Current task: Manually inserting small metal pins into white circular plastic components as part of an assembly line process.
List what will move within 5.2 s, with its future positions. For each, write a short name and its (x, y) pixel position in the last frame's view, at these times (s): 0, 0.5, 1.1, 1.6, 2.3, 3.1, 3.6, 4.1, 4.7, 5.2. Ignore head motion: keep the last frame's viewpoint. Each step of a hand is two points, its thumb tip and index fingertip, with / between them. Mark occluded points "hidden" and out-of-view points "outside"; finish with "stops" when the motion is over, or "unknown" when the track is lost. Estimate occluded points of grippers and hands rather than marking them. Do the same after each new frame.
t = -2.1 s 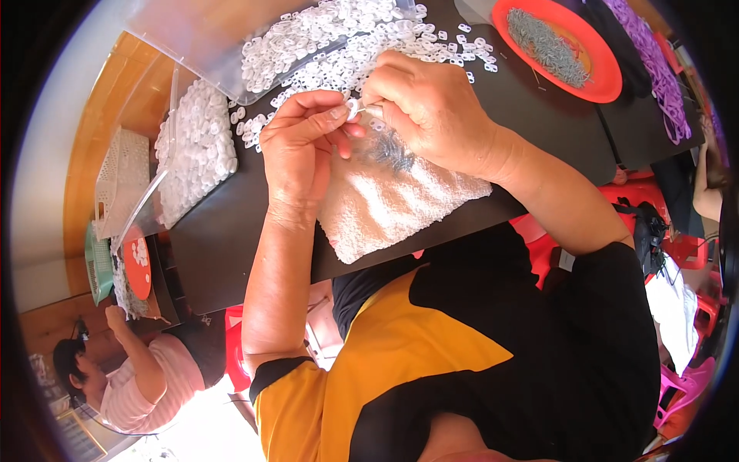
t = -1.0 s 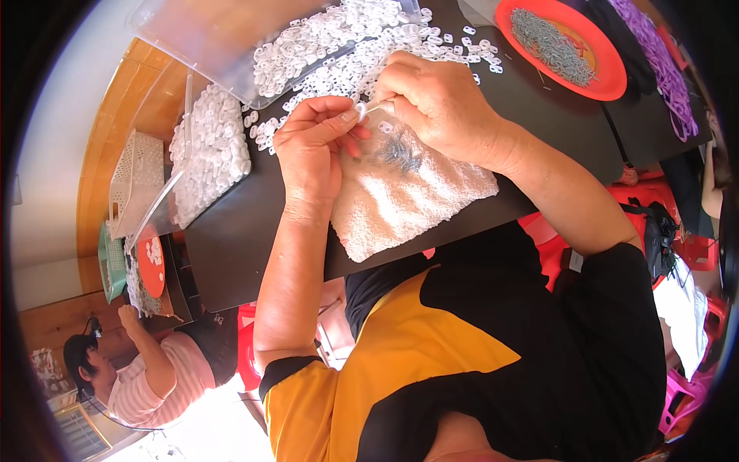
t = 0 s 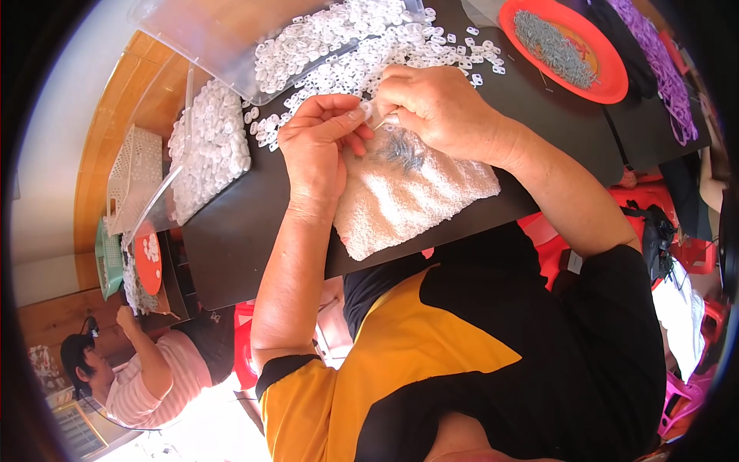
left hand: (358, 110)/(355, 103) (354, 113)/(357, 105) (356, 107)/(357, 98) (355, 105)/(353, 93) (358, 111)/(353, 91) (367, 118)/(362, 99) (355, 112)/(347, 92) (391, 132)/(394, 120) (352, 103)/(352, 98) (354, 102)/(355, 98)
right hand: (394, 115)/(395, 113) (442, 77)/(440, 76) (519, 32)/(517, 28) (367, 98)/(365, 94) (373, 103)/(364, 99) (406, 99)/(402, 95) (371, 109)/(366, 107) (414, 122)/(419, 117) (377, 100)/(379, 101) (373, 95)/(373, 94)

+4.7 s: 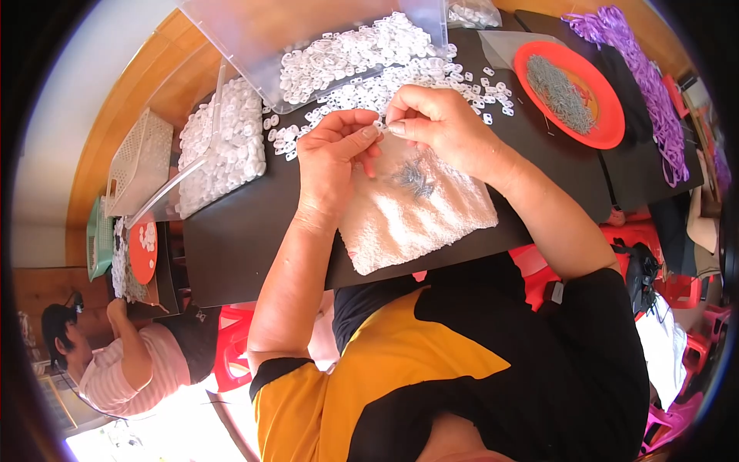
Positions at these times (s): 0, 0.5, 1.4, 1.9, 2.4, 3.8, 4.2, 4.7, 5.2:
left hand: (372, 127)/(373, 122) (375, 126)/(375, 122) (376, 128)/(376, 122) (380, 132)/(378, 126) (375, 131)/(375, 127) (370, 138)/(368, 134) (373, 134)/(371, 129) (378, 135)/(381, 137) (382, 144)/(382, 147)
right hand: (396, 128)/(398, 128) (393, 123)/(393, 121) (385, 109)/(384, 113) (391, 124)/(390, 121) (396, 126)/(393, 120) (392, 131)/(382, 125) (400, 132)/(391, 123) (403, 137)/(396, 127) (398, 149)/(395, 140)

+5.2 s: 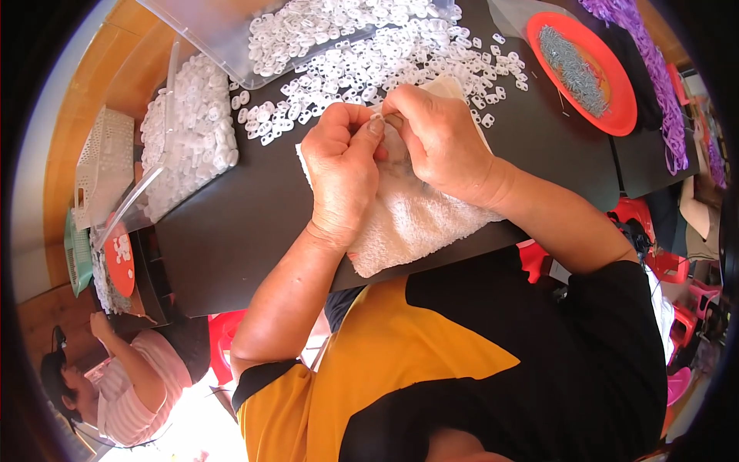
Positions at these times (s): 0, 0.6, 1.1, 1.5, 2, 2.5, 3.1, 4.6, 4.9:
small white plastic piece: (378, 115) (375, 109) (377, 110) (377, 113) hidden hidden (391, 87) (377, 106) (376, 110)
left hand: (378, 122)/(378, 126) (372, 113)/(373, 121) (375, 118)/(378, 123) (374, 119)/(375, 122) (375, 115)/(378, 122) (378, 113)/(379, 118) (368, 106)/(370, 104) (376, 110)/(378, 115) (379, 114)/(380, 122)
right hand: (398, 128)/(395, 118) (401, 120)/(391, 110) (401, 125)/(396, 113) (394, 129)/(395, 120) (420, 86)/(403, 84) (439, 106)/(435, 98) (395, 88)/(394, 85) (403, 115)/(396, 102) (396, 121)/(394, 108)

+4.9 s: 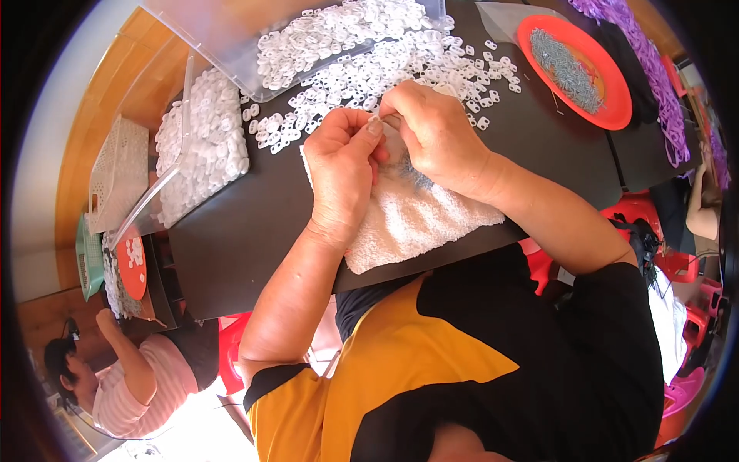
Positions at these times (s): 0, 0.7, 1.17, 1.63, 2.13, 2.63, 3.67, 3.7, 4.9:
small white plastic piece: (375, 118) (388, 99) (380, 103) (382, 100) (386, 100) (376, 111) (368, 115) (367, 115) (373, 119)
right hand: (394, 128)/(392, 115) (399, 99)/(386, 92) (395, 105)/(379, 94) (394, 103)/(380, 92) (399, 105)/(386, 95) (401, 118)/(393, 108) (402, 119)/(387, 114) (401, 118)/(388, 113) (394, 133)/(392, 123)

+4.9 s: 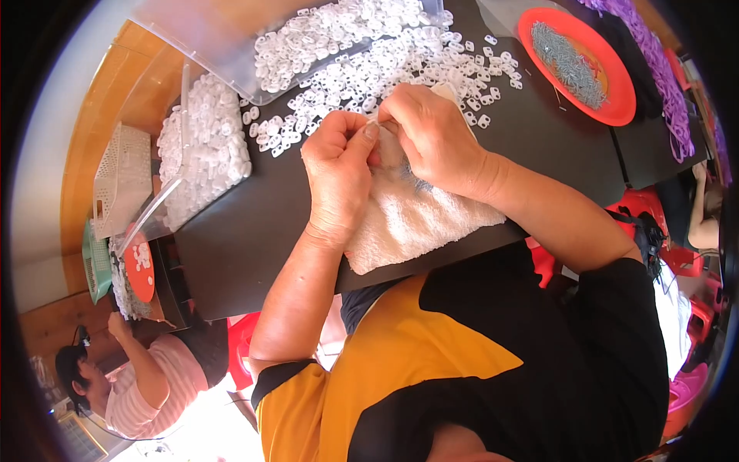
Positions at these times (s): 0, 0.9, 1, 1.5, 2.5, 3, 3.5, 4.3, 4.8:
small white plastic piece: (373, 120) (378, 113) (382, 106) (379, 104) (381, 113) (379, 122) stops
left hand: (372, 127)/(373, 133) (362, 118)/(369, 124) (359, 118)/(366, 124) (357, 115)/(364, 121) (385, 131)/(362, 103) (382, 137)/(362, 113) (397, 142)/(373, 111) (380, 136)/(365, 115) (377, 135)/(358, 115)
right hand: (395, 134)/(393, 124) (396, 112)/(388, 105) (397, 110)/(388, 101) (391, 109)/(381, 94) (395, 105)/(381, 100) (391, 113)/(376, 112) (391, 110)/(381, 119) (391, 117)/(390, 113) (390, 115)/(390, 122)

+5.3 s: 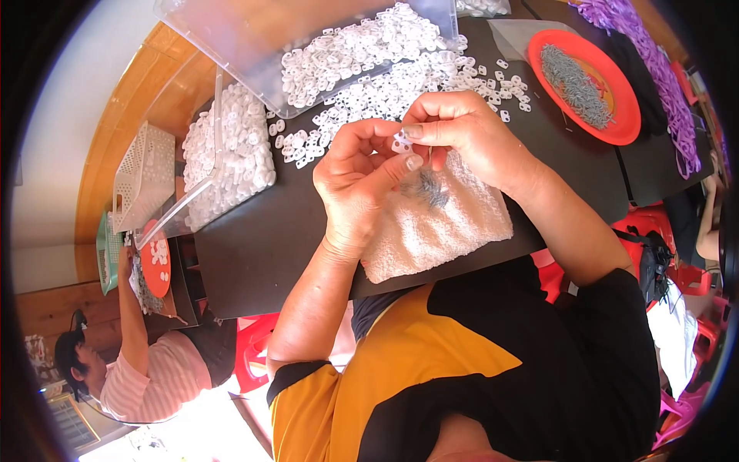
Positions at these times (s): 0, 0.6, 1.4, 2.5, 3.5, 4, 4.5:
small white plastic piece: (402, 140) (409, 146) (403, 165) hidden hidden hidden hidden
left hand: (411, 155)/(396, 131) (426, 165)/(410, 137) (427, 179)/(411, 152) (192, 119)/(172, 107) (382, 165)/(383, 156) (424, 159)/(423, 152) (392, 118)/(394, 123)
right hand: (410, 129)/(408, 142) (413, 133)/(416, 151) (408, 156)/(416, 171) (416, 130)/(414, 131) (443, 145)/(435, 147) (434, 118)/(426, 117) (419, 122)/(406, 114)

